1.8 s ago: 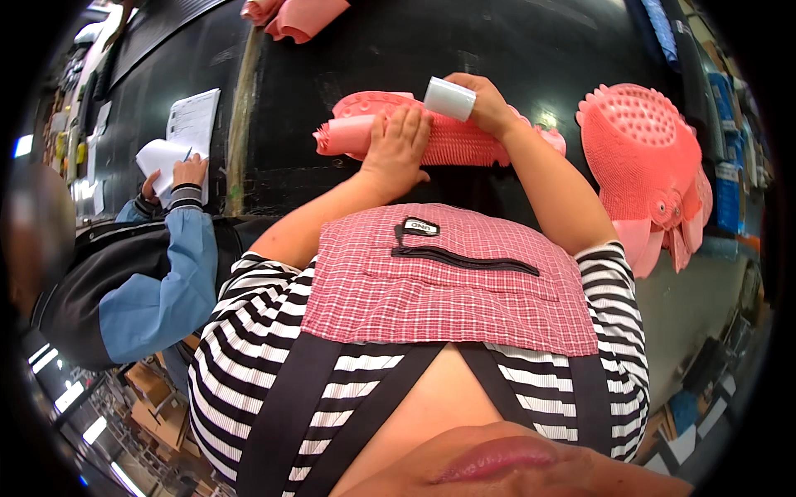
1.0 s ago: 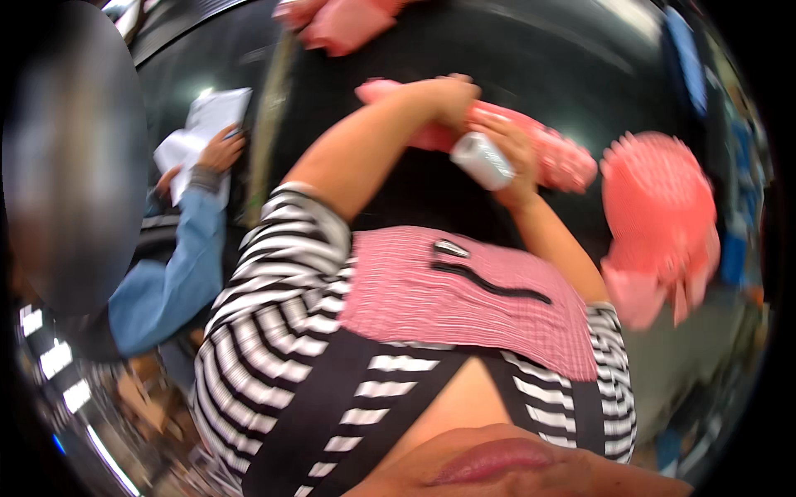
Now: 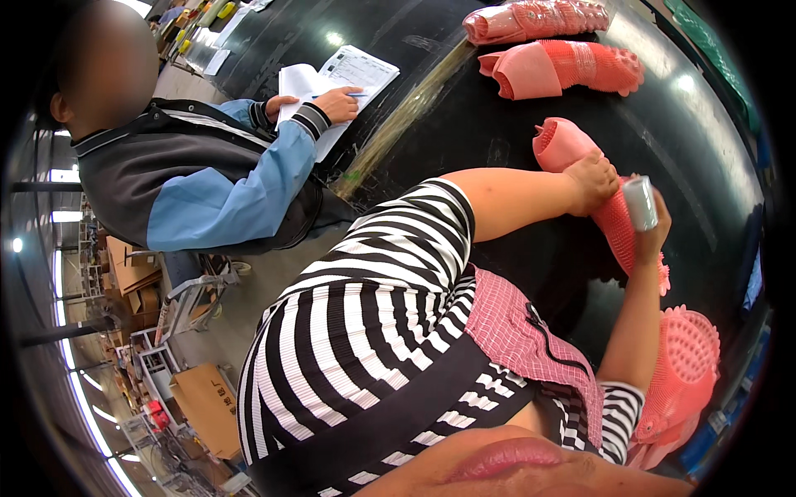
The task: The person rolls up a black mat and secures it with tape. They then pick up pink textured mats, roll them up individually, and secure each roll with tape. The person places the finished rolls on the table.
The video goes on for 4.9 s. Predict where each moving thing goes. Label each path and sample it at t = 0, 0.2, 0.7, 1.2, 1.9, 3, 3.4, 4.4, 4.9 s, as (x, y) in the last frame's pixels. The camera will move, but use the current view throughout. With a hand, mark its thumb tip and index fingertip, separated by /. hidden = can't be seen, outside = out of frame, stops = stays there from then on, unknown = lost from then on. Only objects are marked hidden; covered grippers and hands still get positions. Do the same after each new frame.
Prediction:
clear tape roll: (641, 204) (603, 236) (661, 188) (667, 170) (585, 281) (629, 224) (615, 234) (610, 287) (605, 334)
rolled pink textured mat: (607, 201) (621, 202) (629, 185) (639, 179) (591, 250) (631, 194) (586, 248) (618, 197) (623, 111)
left hand: (596, 212)/(615, 184) (605, 206)/(613, 185) (630, 182)/(641, 160) (623, 179)/(638, 161) (582, 234)/(586, 210) (600, 186)/(608, 167) (571, 216)/(583, 201) (600, 201)/(603, 167) (586, 139)/(612, 107)
right hand: (642, 201)/(640, 186) (611, 225)/(617, 205) (662, 190)/(651, 175) (667, 172)/(661, 160) (585, 265)/(594, 247) (613, 220)/(624, 202) (602, 228)/(602, 216) (601, 277)/(596, 269) (600, 323)/(598, 317)

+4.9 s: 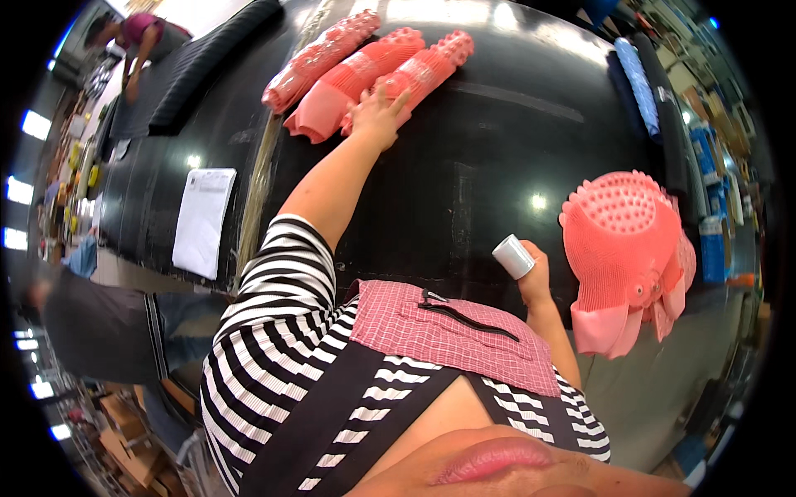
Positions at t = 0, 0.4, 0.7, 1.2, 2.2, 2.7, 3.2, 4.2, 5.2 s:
clear tape roll: (512, 256) (545, 279) stops
rolled pink textured mat: (410, 84) (415, 80) (396, 74) (413, 91) (413, 91) (393, 85) (359, 23) (350, 132) (350, 132)
rolled pink textured mat: (352, 81) (352, 81) (352, 81) (352, 81) (352, 81) (352, 81) (330, 37) (320, 120) (320, 120)
rolled pink mat wrapped in film: (320, 58) (320, 58) (320, 58) (320, 58) (321, 53) (315, 53) (298, 40) (292, 82) (292, 82)
pink rabbit-shaped textured mat: (622, 255) (622, 255) (622, 255) (616, 248) (546, 145) (494, 137) (494, 137) (493, 154) (459, 184)
left hand: (397, 129)/(402, 88) (383, 127)/(397, 87) (376, 138)/(390, 109) (424, 182)/(428, 164) (302, 88)/(296, 72) (316, 101)/(298, 66) (306, 66)/(290, 52) (448, 191)/(435, 150) (392, 275)/(394, 266)
right hand: (511, 252)/(505, 249) (542, 280)/(540, 292) (602, 282)/(611, 285) (632, 278)/(645, 278) (525, 112)/(525, 114) (381, 110)/(424, 108) (378, 46)/(400, 29) (474, 226)/(493, 205) (480, 279)/(487, 256)

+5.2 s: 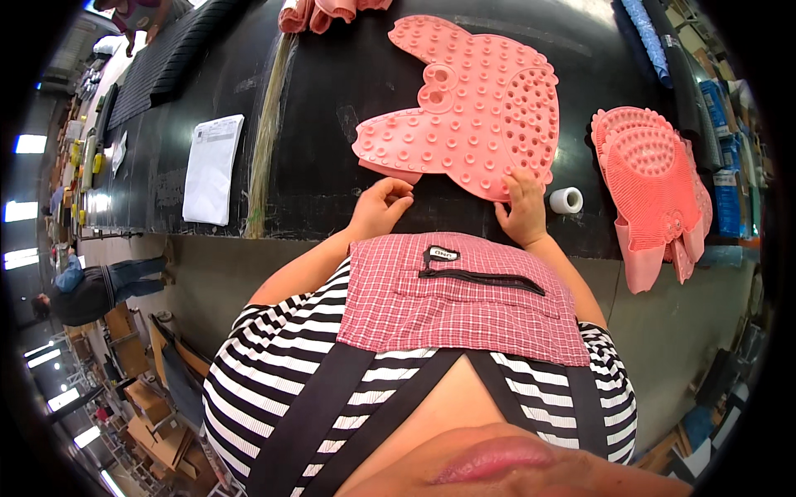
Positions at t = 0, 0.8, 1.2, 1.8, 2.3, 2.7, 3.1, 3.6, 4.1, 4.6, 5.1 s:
pink rabbit-shaped textured mat: (473, 109) (465, 121) (469, 121) (469, 117) (470, 111) (469, 110) (464, 108) (476, 100) (473, 83) (476, 82) (456, 135)
left hand: (411, 196)/(412, 187) (386, 170)/(398, 165) (391, 181)/(395, 170) (399, 144)/(396, 131) (397, 147)/(393, 133) (404, 162)/(409, 141) (410, 121)/(409, 110) (411, 108)/(417, 93) (436, 105)/(432, 86) (440, 115)/(436, 96) (436, 180)/(415, 159)
right hand: (501, 203)/(507, 176) (494, 213)/(490, 199) (490, 203)/(491, 197) (492, 179)/(487, 168) (478, 173)/(488, 163) (480, 161)/(493, 154) (483, 138)/(491, 127) (470, 141)/(484, 134) (497, 114)/(511, 112) (489, 119)/(506, 105) (476, 179)/(492, 153)

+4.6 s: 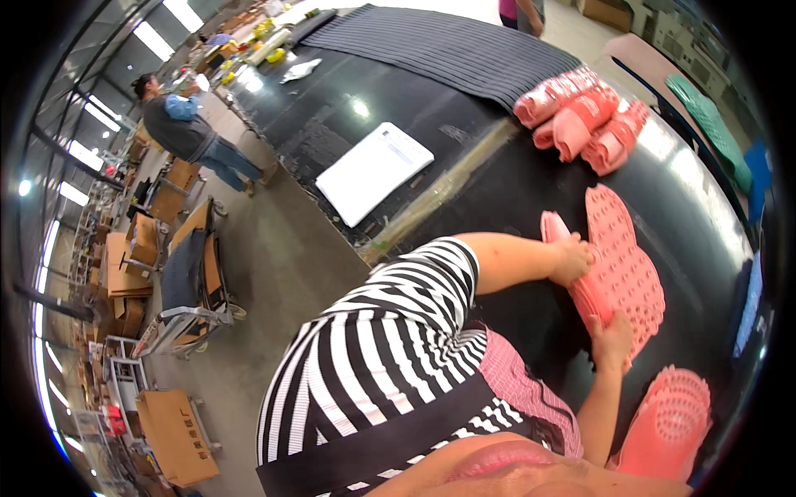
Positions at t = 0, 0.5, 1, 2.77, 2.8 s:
pink rabbit-shaped textured mat: (609, 278) (570, 317) (572, 312) (568, 340) (569, 341)
left hand: (568, 290)/(577, 272) (528, 340)/(526, 311) (560, 313)/(558, 310) (550, 359)/(578, 325) (550, 358)/(577, 325)
right hand: (597, 319)/(616, 317) (554, 362)/(579, 350) (568, 339)/(590, 324) (560, 355)/(589, 319) (572, 357)/(600, 323)

